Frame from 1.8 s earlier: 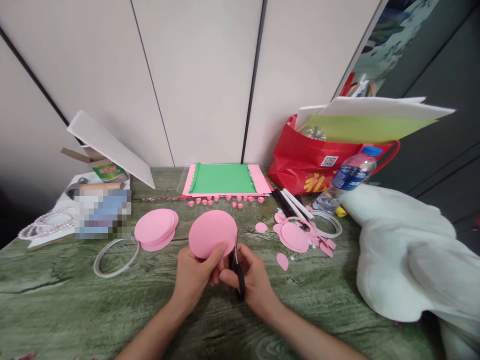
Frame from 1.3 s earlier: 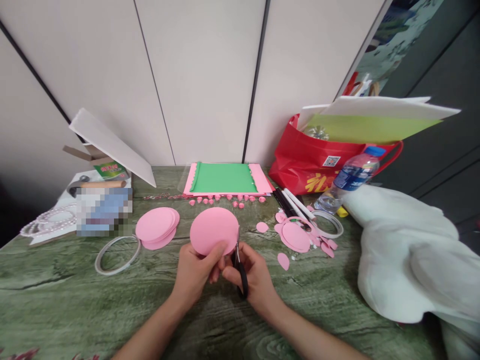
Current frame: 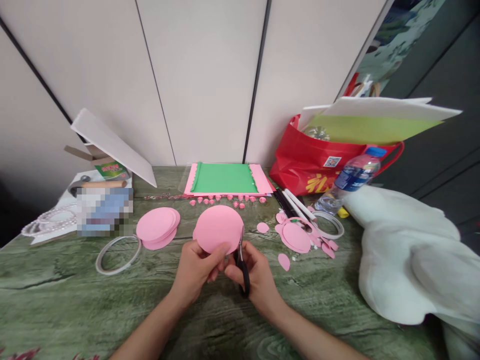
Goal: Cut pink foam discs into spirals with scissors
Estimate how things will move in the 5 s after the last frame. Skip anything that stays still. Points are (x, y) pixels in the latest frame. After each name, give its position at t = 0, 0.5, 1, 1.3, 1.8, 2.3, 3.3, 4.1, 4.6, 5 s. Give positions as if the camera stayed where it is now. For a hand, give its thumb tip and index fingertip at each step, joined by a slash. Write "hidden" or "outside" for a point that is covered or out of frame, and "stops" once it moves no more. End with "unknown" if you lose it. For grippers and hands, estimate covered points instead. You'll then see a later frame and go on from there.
left hand: (230, 245)/(220, 268) (228, 243)/(219, 262) (230, 247)/(223, 267) (230, 247)/(222, 266) (228, 244)/(220, 262) (227, 243)/(223, 265) (227, 243)/(218, 259) (227, 244)/(216, 261) (226, 242)/(217, 256) (226, 241)/(218, 260)

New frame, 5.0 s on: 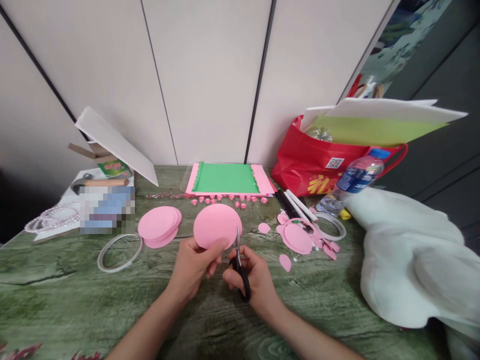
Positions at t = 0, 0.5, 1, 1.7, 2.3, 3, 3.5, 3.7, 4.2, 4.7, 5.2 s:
right hand: (221, 272)/(232, 261) (223, 270)/(232, 253) (224, 270)/(234, 257) (224, 271)/(232, 254) (223, 268)/(233, 258) (226, 269)/(234, 251) (226, 267)/(235, 255) (225, 267)/(235, 257) (222, 272)/(232, 261) (225, 266)/(237, 243) (225, 265)/(235, 245)

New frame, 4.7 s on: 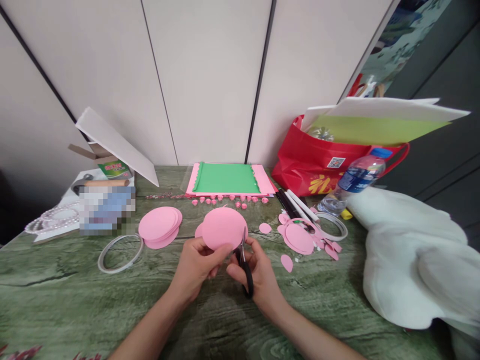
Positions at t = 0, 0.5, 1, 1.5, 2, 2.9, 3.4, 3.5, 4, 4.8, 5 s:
right hand: (226, 266)/(238, 243) (226, 265)/(237, 246) (223, 270)/(234, 249) (226, 267)/(238, 244) (226, 265)/(236, 245) (227, 276)/(235, 246) stops

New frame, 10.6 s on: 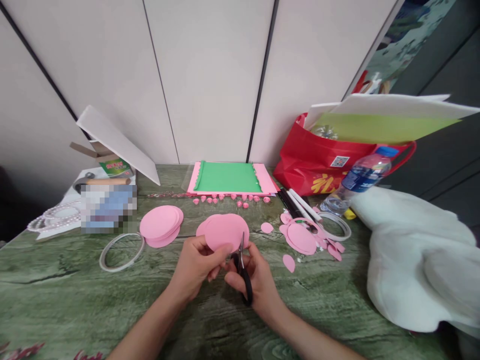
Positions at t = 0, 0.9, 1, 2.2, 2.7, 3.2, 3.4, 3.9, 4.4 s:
left hand: (234, 245)/(225, 259) (231, 241)/(226, 251) (231, 240)/(227, 250) (232, 244)/(225, 254) (230, 239)/(229, 250) (236, 248)/(229, 261) (236, 248)/(229, 259) (233, 244)/(227, 256) (232, 241)/(228, 250)

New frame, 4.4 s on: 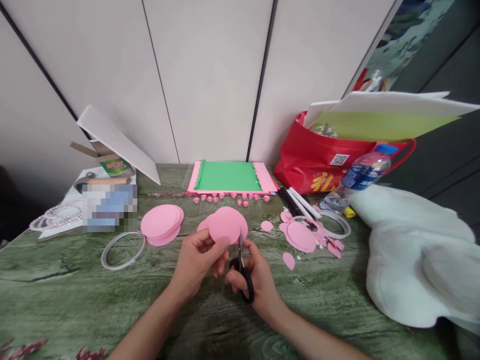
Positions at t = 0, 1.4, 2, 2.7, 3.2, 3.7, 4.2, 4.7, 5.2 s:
left hand: (233, 240)/(229, 249) (232, 241)/(224, 253) (229, 238)/(224, 248) (236, 246)/(229, 259) (234, 244)/(228, 256) (231, 240)/(224, 252) (233, 243)/(228, 254) (234, 243)/(227, 253) (230, 240)/(226, 250)

